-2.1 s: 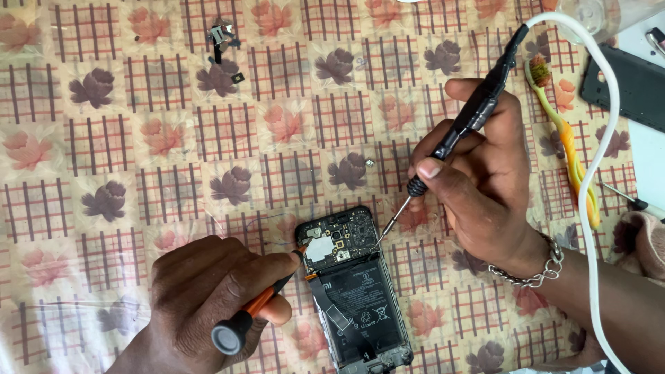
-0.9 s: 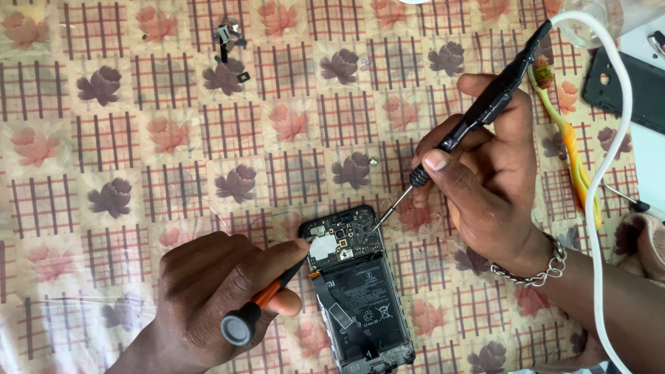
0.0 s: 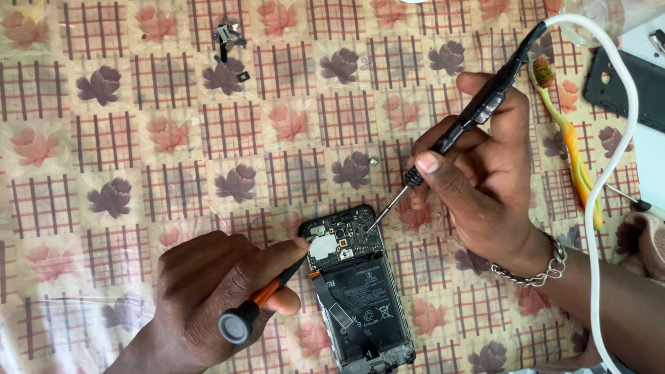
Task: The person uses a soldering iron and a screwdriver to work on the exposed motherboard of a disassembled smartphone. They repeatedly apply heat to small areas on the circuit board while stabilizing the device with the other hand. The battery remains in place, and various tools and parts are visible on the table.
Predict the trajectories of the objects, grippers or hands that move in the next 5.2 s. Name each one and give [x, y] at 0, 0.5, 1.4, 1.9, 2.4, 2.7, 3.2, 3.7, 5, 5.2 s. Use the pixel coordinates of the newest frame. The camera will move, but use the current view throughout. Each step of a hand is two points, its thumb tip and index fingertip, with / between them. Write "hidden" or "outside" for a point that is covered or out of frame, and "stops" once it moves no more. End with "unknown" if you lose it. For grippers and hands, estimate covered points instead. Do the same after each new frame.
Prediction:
black soldering iron with white cord: [468, 118] [462, 115] [461, 113] [473, 122] [483, 123] stops
right hand: [427, 157]/[462, 93] [428, 156]/[452, 86] [425, 164]/[429, 121] [427, 171]/[421, 157] [444, 160]/[428, 152] [446, 158]/[429, 152] [445, 157]/[429, 149] [448, 157]/[431, 147] [445, 160]/[430, 149] [445, 160]/[429, 152]

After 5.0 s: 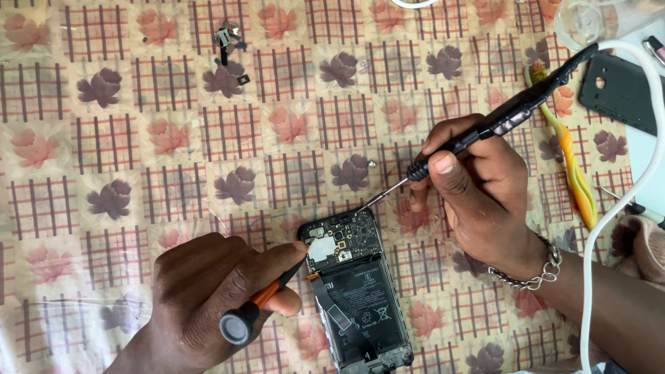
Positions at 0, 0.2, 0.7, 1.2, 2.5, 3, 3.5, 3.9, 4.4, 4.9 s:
black soldering iron with white cord: [484, 128] [481, 128] [482, 128] [482, 128] [485, 136] [487, 136] [493, 126] [494, 127] [496, 129] [498, 132]

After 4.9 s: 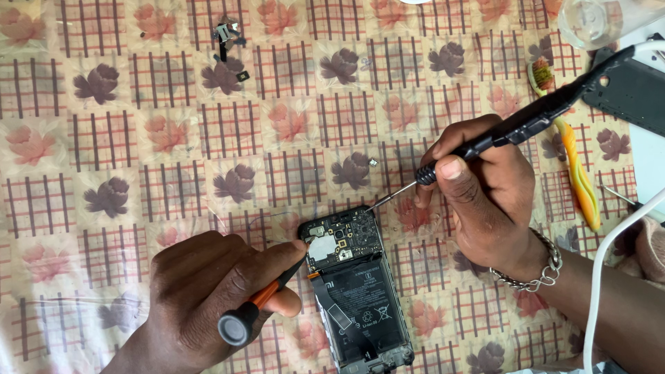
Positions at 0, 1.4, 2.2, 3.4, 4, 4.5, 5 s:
orange and black screwdriver: [266, 293] [242, 332] [252, 300] [268, 274] [271, 272] [262, 279] [269, 269]
left hand: [307, 306]/[293, 244] [292, 307]/[259, 289] [286, 306]/[260, 266] [301, 282]/[273, 245] [303, 274]/[279, 242] [295, 279]/[273, 245] [297, 270]/[277, 242]

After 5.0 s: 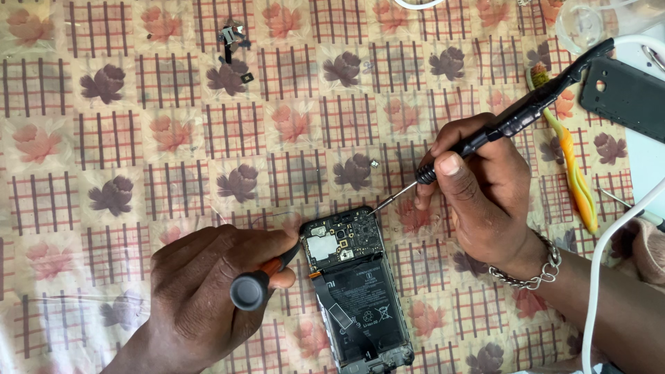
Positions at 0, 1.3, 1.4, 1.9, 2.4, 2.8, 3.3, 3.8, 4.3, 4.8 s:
black soldering iron with white cord: [496, 127] [485, 133] [485, 133] [484, 132] [483, 134] [483, 137] [494, 126] stops
orange and black screwdriver: [271, 267] [275, 281] [274, 282] [277, 286] stops
left hand: [299, 269]/[279, 241] [303, 274]/[294, 245] [299, 271]/[292, 244] [293, 277]/[294, 246] [296, 281]/[294, 245] [301, 286]/[295, 245] stops
right hand: [447, 162]/[437, 152] [444, 168]/[434, 155] [445, 166]/[435, 155] [444, 167]/[435, 157] [445, 168]/[433, 158] [435, 175]/[432, 161] [452, 159]/[441, 151] [448, 159]/[439, 155] stops

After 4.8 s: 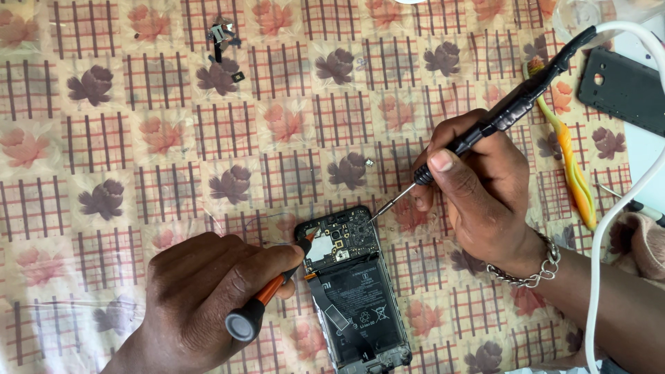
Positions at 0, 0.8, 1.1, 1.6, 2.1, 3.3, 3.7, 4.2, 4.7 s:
orange and black screwdriver: [270, 290] [268, 292] [274, 296] [217, 276] [190, 254] [240, 284] [238, 278] [249, 285] [254, 288]
left hand: [295, 285]/[288, 247] [295, 285]/[287, 248] [306, 303]/[283, 258] [260, 289]/[250, 289] [248, 282]/[264, 267] [255, 307]/[256, 265] [247, 312]/[254, 265] [276, 311]/[265, 269] [290, 319]/[267, 274]
right hand: [441, 156]/[432, 152] [457, 141]/[442, 141] [438, 161]/[429, 155] [440, 160]/[433, 153] [441, 161]/[432, 154] [439, 161]/[431, 149] stops

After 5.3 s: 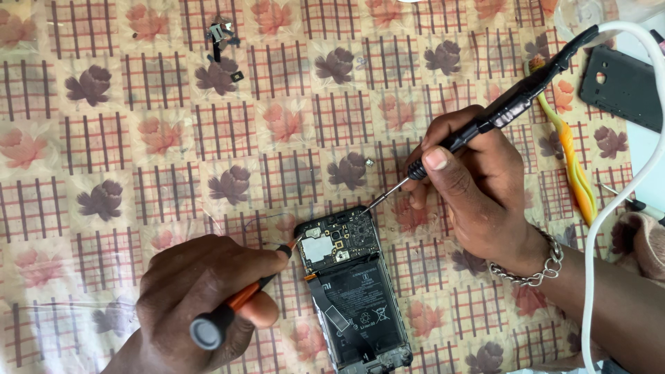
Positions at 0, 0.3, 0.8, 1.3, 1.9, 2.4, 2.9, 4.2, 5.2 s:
black soldering iron with white cord: [482, 121] [483, 120] [484, 119] [485, 119] [477, 170] [475, 183] stops
orange and black screwdriver: [250, 289] [256, 290] [260, 282] stops
left hand: [292, 310]/[276, 256] [283, 295]/[280, 252] [297, 291]/[286, 249] [302, 287]/[290, 249] stops
right hand: [437, 157]/[431, 148] [438, 159]/[431, 147] [437, 158]/[431, 149] [437, 159]/[432, 147] [410, 196]/[412, 173] [409, 213]/[403, 189] [408, 215]/[399, 192] [407, 215]/[400, 190] [402, 220]/[399, 190]

